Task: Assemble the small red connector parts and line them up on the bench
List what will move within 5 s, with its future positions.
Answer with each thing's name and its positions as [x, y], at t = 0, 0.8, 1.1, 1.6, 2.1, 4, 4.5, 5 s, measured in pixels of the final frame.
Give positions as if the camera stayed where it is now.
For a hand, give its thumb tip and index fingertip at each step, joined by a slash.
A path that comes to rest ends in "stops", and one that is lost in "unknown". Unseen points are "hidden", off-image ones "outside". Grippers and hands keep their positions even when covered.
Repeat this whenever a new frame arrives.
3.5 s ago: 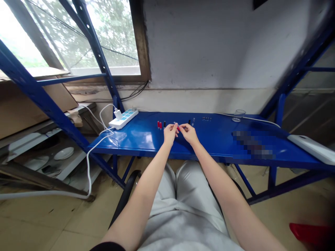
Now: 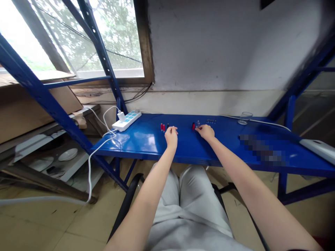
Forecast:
black connector sleeve: [168, 125] [168, 125] [168, 125] [168, 127] [181, 127] stops
left hand: [173, 127]/[177, 129] [157, 131]/[160, 132] [159, 131]/[161, 131] [159, 130]/[162, 132] [174, 124]/[175, 127] [182, 129]/[180, 129] stops
right hand: [196, 129]/[198, 130] [184, 131]/[184, 133] [170, 133]/[171, 131] [167, 131]/[169, 130] [179, 130]/[179, 129] [188, 124]/[187, 132] unknown

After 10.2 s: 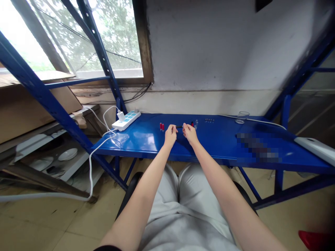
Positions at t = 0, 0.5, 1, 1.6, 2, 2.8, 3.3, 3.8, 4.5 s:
black connector sleeve: [178, 127] [177, 128] [174, 126] [175, 129] [176, 130] [190, 129] stops
clear plastic connector insert: [182, 127] [181, 125] [181, 122] [175, 125] [178, 125] hidden hidden hidden [196, 129]
left hand: [175, 126]/[177, 129] [173, 125]/[175, 133] [172, 124]/[174, 131] [174, 125]/[175, 132] [175, 125]/[177, 131] [173, 125]/[177, 129] [174, 126]/[177, 130] [174, 126]/[177, 130] [166, 125]/[170, 127]

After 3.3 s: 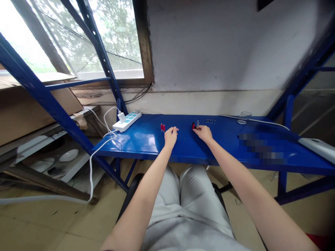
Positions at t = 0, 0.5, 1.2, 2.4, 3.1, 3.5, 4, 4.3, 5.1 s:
red connector sleeve: [164, 128] [164, 128] hidden [165, 129] [175, 129] [177, 130] [171, 128] [171, 128] [176, 130]
left hand: [175, 127]/[179, 131] [175, 127]/[179, 131] [167, 126]/[171, 128] [164, 130]/[163, 122] [173, 127]/[174, 127] [176, 128]/[176, 130] [168, 123]/[169, 129] [168, 124]/[169, 128] [176, 128]/[175, 129]
right hand: [194, 130]/[195, 131] [194, 130]/[195, 131] [197, 131]/[199, 132] [181, 129]/[178, 120] [179, 130]/[177, 127] [180, 129]/[181, 134] [178, 132]/[180, 133] [180, 131]/[182, 132] [179, 133]/[180, 134]

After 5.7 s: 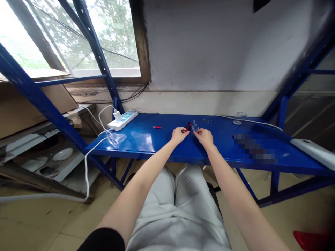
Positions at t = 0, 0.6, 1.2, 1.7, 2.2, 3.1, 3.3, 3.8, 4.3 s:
red connector sleeve: [158, 128] [158, 128] [158, 128] [158, 128] [162, 128] [169, 128] stops
clear plastic connector insert: [154, 127] [154, 127] [154, 127] hidden hidden hidden hidden hidden [172, 129]
left hand: [189, 132]/[188, 132] [190, 133]/[189, 133] [189, 133]/[185, 132] [157, 128]/[159, 122] [157, 129]/[161, 129] [168, 128]/[166, 127] [170, 129]/[168, 128] [169, 128]/[168, 128] [167, 126]/[166, 126]
right hand: [195, 132]/[196, 134] [195, 133]/[195, 134] [194, 133]/[196, 134] [196, 130]/[199, 132] [199, 128]/[200, 132] [171, 127]/[171, 130] [173, 128]/[173, 132] [174, 127]/[174, 132] [172, 129]/[173, 130]

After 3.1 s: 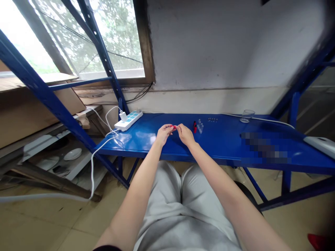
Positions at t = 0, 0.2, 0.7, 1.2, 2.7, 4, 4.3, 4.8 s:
right hand: [177, 126]/[177, 129] [178, 127]/[179, 131] [179, 126]/[180, 131] [178, 128]/[178, 129] [176, 134]/[176, 135] [188, 129]/[183, 128] [189, 128]/[183, 129] [179, 135]/[180, 133]

